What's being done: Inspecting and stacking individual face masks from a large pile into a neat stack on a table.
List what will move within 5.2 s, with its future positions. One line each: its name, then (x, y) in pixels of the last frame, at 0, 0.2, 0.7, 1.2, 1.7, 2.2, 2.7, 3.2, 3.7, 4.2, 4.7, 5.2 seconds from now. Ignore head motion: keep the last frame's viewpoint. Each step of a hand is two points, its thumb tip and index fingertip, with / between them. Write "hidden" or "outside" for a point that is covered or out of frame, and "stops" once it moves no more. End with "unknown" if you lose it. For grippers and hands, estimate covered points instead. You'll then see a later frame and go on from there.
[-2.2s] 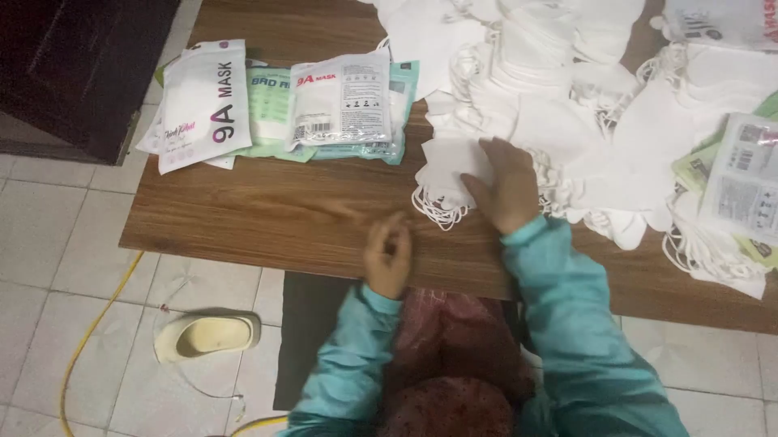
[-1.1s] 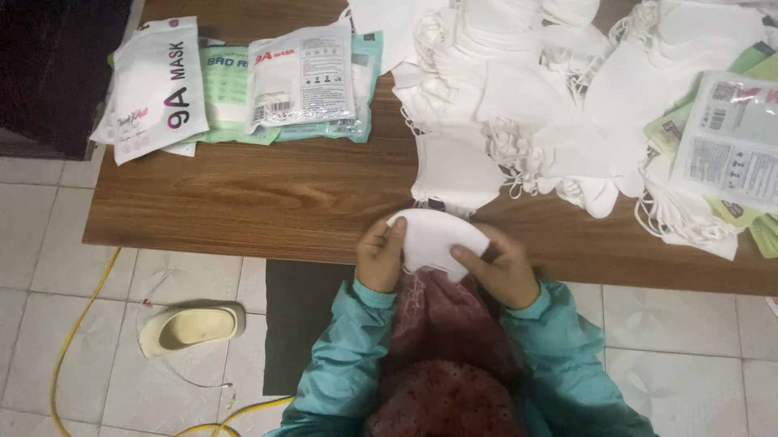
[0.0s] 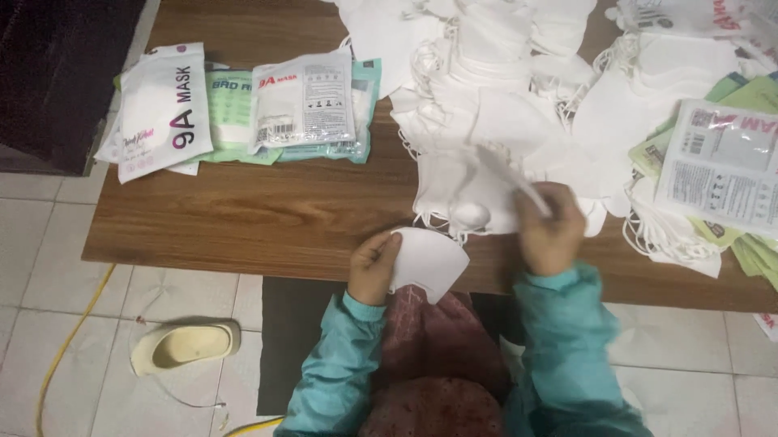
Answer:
white face mask: (504, 185) (482, 253) (438, 264) hidden hidden hidden hidden hidden hidden hidden hidden hidden
white face mask: hidden (454, 193) (454, 193) (454, 193) (460, 198) (504, 240) (440, 265) hidden hidden hidden hidden hidden
white face mask: hidden hidden hidden hidden hidden hidden (452, 194) (452, 194) (453, 192) (495, 242) (439, 261) hidden
right hand: (515, 196)/(526, 190) (487, 244)/(500, 237) (456, 252)/(465, 251) (463, 249)/(473, 241) (499, 220)/(508, 211) (550, 244)/(553, 230) (487, 261)/(485, 255) (483, 241)/(491, 233) (484, 214)/(498, 204) (537, 239)/(540, 237) (473, 259)/(475, 254) (481, 243)/(487, 234)

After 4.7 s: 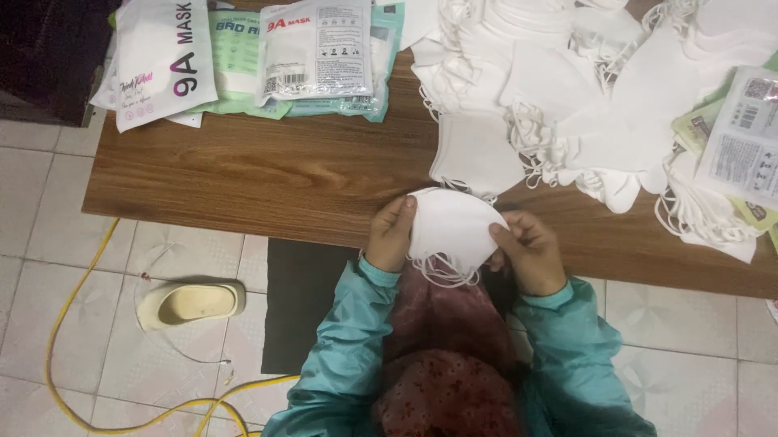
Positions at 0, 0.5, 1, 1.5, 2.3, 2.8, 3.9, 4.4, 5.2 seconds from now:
white face mask: (477, 153) (477, 153) (469, 153) (503, 146) (481, 228) (459, 225) hidden hidden hidden
white face mask: hidden hidden hidden hidden (510, 150) (510, 150) (546, 153) (465, 224) hidden
right hand: (494, 226)/(495, 221) (504, 209)/(511, 200) (508, 175)/(513, 168) (522, 163)/(538, 148) (513, 224)/(511, 222) (489, 222)/(488, 223) (588, 167)/(594, 160) (506, 218)/(504, 214) (498, 182)/(509, 172)

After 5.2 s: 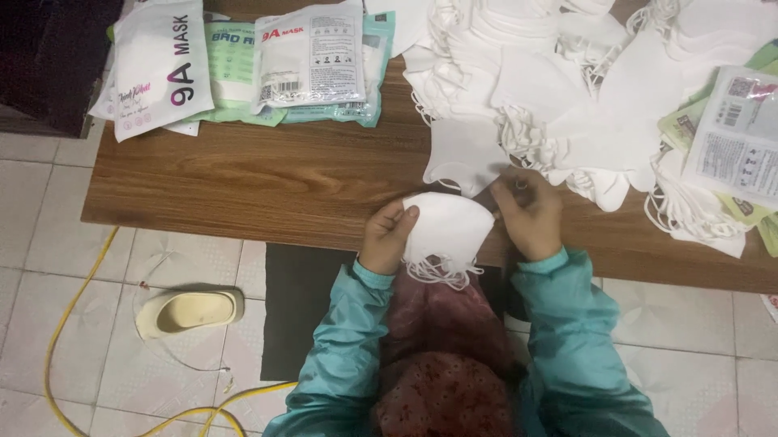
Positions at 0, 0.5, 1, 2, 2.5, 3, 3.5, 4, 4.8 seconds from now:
white face mask: (466, 154) (430, 169) (419, 169) (452, 220) hidden hidden hidden hidden hidden
white face mask: hidden hidden hidden hidden hidden (514, 91) (463, 152) (477, 157) (439, 217)
right hand: (490, 184)/(501, 174) (482, 164)/(487, 154) (443, 188)/(456, 168) (486, 210)/(483, 204) (500, 145)/(503, 136) (505, 111)/(514, 123) (477, 149)/(484, 121) (505, 147)/(504, 135) (456, 200)/(454, 195)

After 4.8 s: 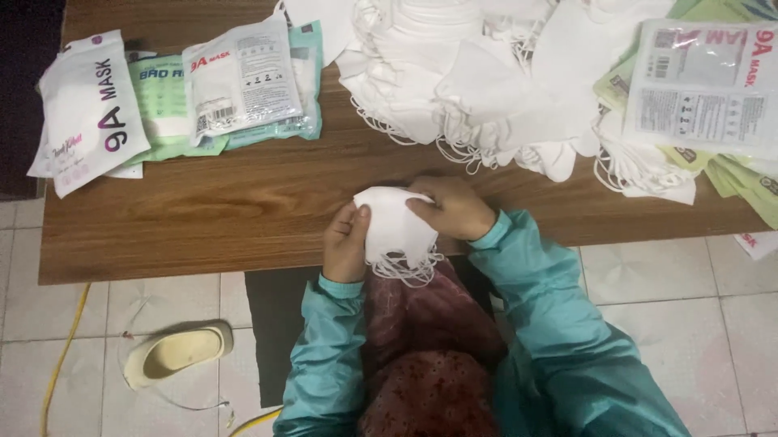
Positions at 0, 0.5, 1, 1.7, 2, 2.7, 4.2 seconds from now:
white face mask: (483, 78) (484, 77) (482, 77) (478, 87) (447, 194) (405, 220) hidden
right hand: (410, 202)/(409, 197) (499, 99)/(527, 68) (503, 107)/(512, 93) (509, 108)/(511, 85) (451, 202)/(451, 177) (442, 218)/(434, 199) (445, 205)/(438, 193)

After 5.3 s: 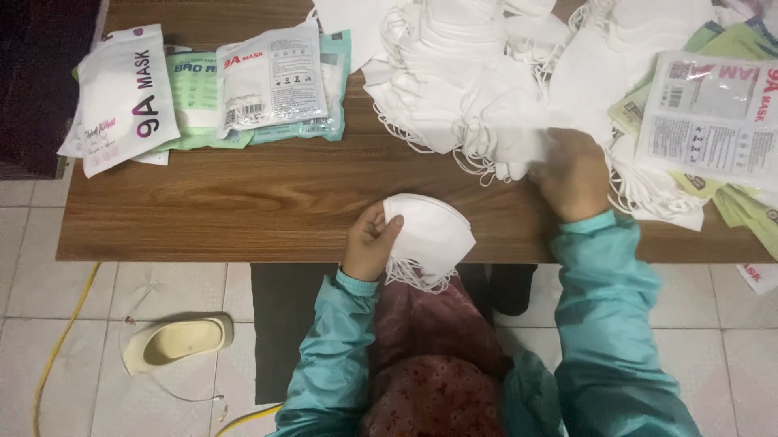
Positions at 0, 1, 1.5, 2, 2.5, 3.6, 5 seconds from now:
white face mask: (525, 136) (539, 128) (485, 223) (431, 238) hidden hidden hidden
white face mask: hidden hidden hidden hidden hidden (556, 131) (418, 229)
left hand: (400, 219)/(397, 202) (399, 218)/(397, 204) (401, 217)/(397, 201) (396, 216)/(398, 200) (403, 219)/(399, 200) (401, 221)/(404, 211) (389, 205)/(389, 203)
right hand: (536, 166)/(545, 132) (580, 141)/(579, 137) (481, 179)/(470, 167) (416, 207)/(406, 164) (419, 193)/(414, 167) (583, 127)/(594, 116) (519, 145)/(548, 112)

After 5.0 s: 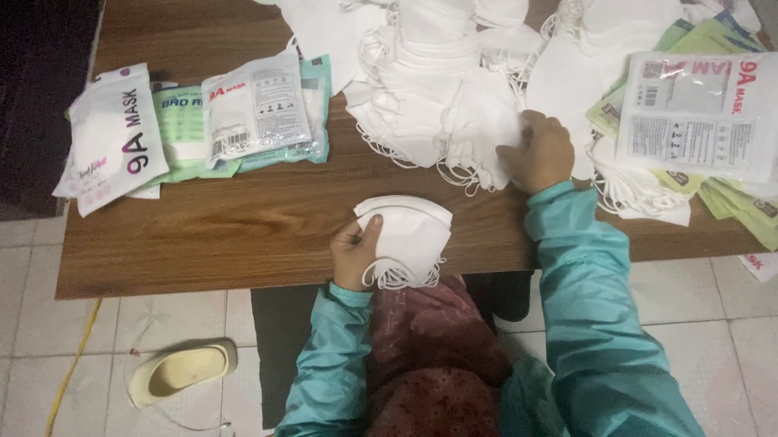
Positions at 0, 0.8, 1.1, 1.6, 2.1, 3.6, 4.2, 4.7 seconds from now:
stack of white face masks: (405, 234) (405, 220) (408, 216) (391, 210) (391, 210) (438, 174) (427, 182) (427, 182)
white face mask: (489, 119) (492, 201) (474, 214) (443, 231) (437, 254) (377, 250) (373, 248) (385, 258)
white face mask: hidden hidden hidden hidden hidden hidden (433, 232) (401, 259)
left hand: (377, 219)/(377, 217) (381, 202)/(379, 200) (406, 217)/(405, 207) (393, 248)/(418, 262) (397, 244)/(416, 244) (331, 248)/(345, 240) (350, 245)/(358, 236) (360, 249)/(370, 239)
right hand: (500, 151)/(526, 117) (530, 193)/(538, 187) (494, 220)/(505, 225) (424, 256)/(417, 226) (469, 240)/(470, 231) (445, 192)/(471, 135) (458, 213)/(460, 204) (414, 235)/(412, 229)

